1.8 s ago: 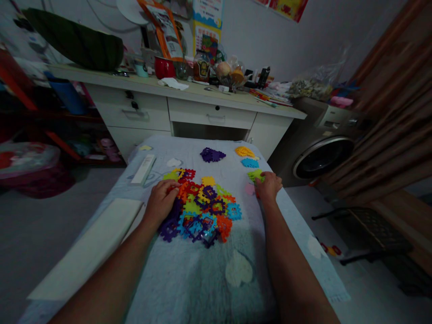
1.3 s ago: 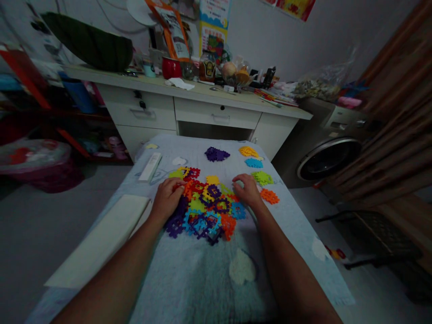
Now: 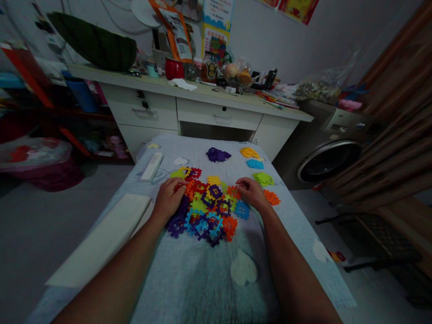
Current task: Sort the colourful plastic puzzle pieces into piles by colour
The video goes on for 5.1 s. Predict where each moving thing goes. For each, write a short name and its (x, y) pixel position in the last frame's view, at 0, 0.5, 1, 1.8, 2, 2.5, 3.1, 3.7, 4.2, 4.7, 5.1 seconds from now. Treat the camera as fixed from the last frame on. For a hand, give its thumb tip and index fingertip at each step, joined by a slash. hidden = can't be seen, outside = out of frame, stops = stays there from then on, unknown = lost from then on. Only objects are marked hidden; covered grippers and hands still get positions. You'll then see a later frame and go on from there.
orange square puzzle piece: (233, 191) (237, 186) (250, 183) (276, 198) (276, 198) (276, 198) hidden hidden hidden hidden hidden
light blue square puzzle piece: (242, 210) (242, 210) (242, 210) (242, 210) (244, 211) (246, 197) (250, 170) (248, 162) hidden hidden hidden
yellow puzzle piece: (214, 181) (214, 181) (214, 181) (214, 181) (214, 181) (214, 181) (214, 181) (214, 181) (214, 181) (225, 171) (243, 153)
right hand: (237, 188)/(236, 185) (244, 193)/(238, 184) (249, 189)/(251, 178) (249, 210)/(249, 199) (243, 219)/(241, 205) (246, 198)/(245, 189) (249, 177)/(252, 171) (250, 165)/(249, 161) (220, 186)/(214, 175) (227, 177)/(226, 172) (245, 158)/(244, 156)

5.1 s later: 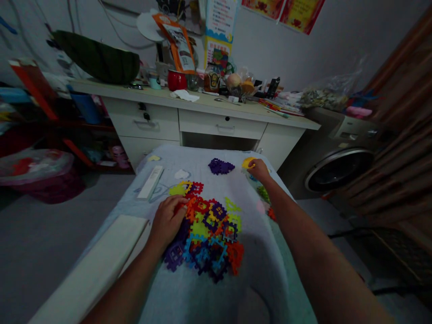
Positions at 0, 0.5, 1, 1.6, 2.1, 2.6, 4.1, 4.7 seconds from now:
lime green triangular puzzle piece: (232, 205) (232, 205) (232, 205) (231, 203) (237, 203) (259, 190) (275, 194) hidden
right hand: (250, 170)/(248, 168) (250, 165)/(249, 162) (249, 166)/(247, 163) (236, 211)/(232, 204) (244, 205)/(241, 199) (262, 197)/(261, 193) (286, 201)/(282, 189) (254, 201)/(251, 199)

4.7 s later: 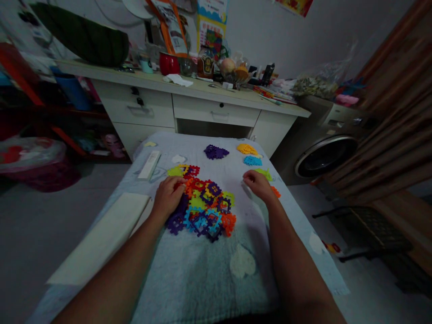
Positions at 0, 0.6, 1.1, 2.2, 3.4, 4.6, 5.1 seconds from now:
lime green square puzzle piece: (229, 198) (229, 196) (233, 188) hidden (272, 178) stops
purple square frame piece: (224, 205) (224, 205) (224, 205) (224, 205) (226, 197) (220, 152) hidden
right hand: (246, 180)/(243, 179) (230, 202)/(231, 194) (238, 188)/(239, 186) unknown

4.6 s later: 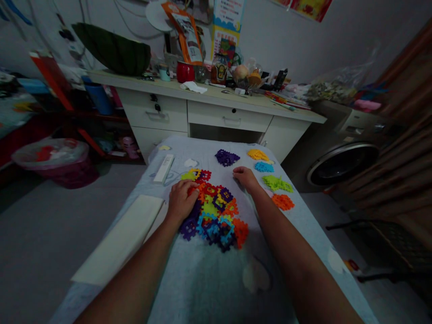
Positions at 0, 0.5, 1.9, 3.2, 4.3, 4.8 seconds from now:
orange triangular puzzle piece: (231, 208) (233, 207) (272, 195) (281, 204) hidden hidden
orange puzzle piece: (240, 232) (240, 232) (240, 232) (240, 232) (246, 222) (286, 206)

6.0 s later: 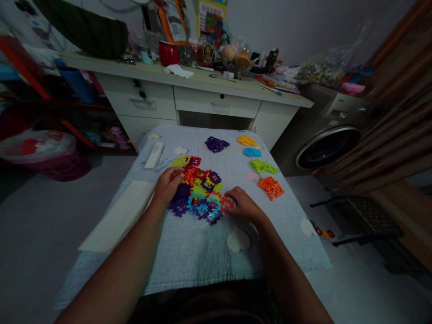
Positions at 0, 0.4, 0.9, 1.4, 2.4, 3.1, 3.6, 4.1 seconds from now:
orange square puzzle piece: (227, 204) (231, 199) (267, 183) (265, 184) hidden hidden hidden hidden
purple puzzle piece: (214, 177) (214, 177) (214, 177) (214, 177) (223, 172) (225, 157) (222, 145) (222, 144)
right hand: (226, 209)/(224, 199) (230, 200)/(232, 194) (269, 181)/(267, 178) (267, 181)/(265, 178) (219, 176)/(222, 168) (223, 159)/(226, 156) (222, 149)/(225, 145) unknown

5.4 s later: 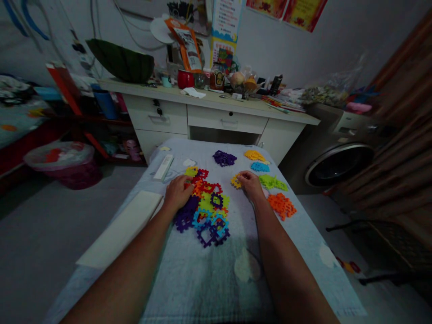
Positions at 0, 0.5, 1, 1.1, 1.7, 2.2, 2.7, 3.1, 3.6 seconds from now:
yellow puzzle piece: (237, 181) (248, 161) (255, 149) (255, 148) hidden hidden hidden hidden hidden
red square frame piece: (215, 189) (215, 189) (215, 189) (215, 189) (215, 189) (212, 184) (225, 174) (222, 184) (232, 180)

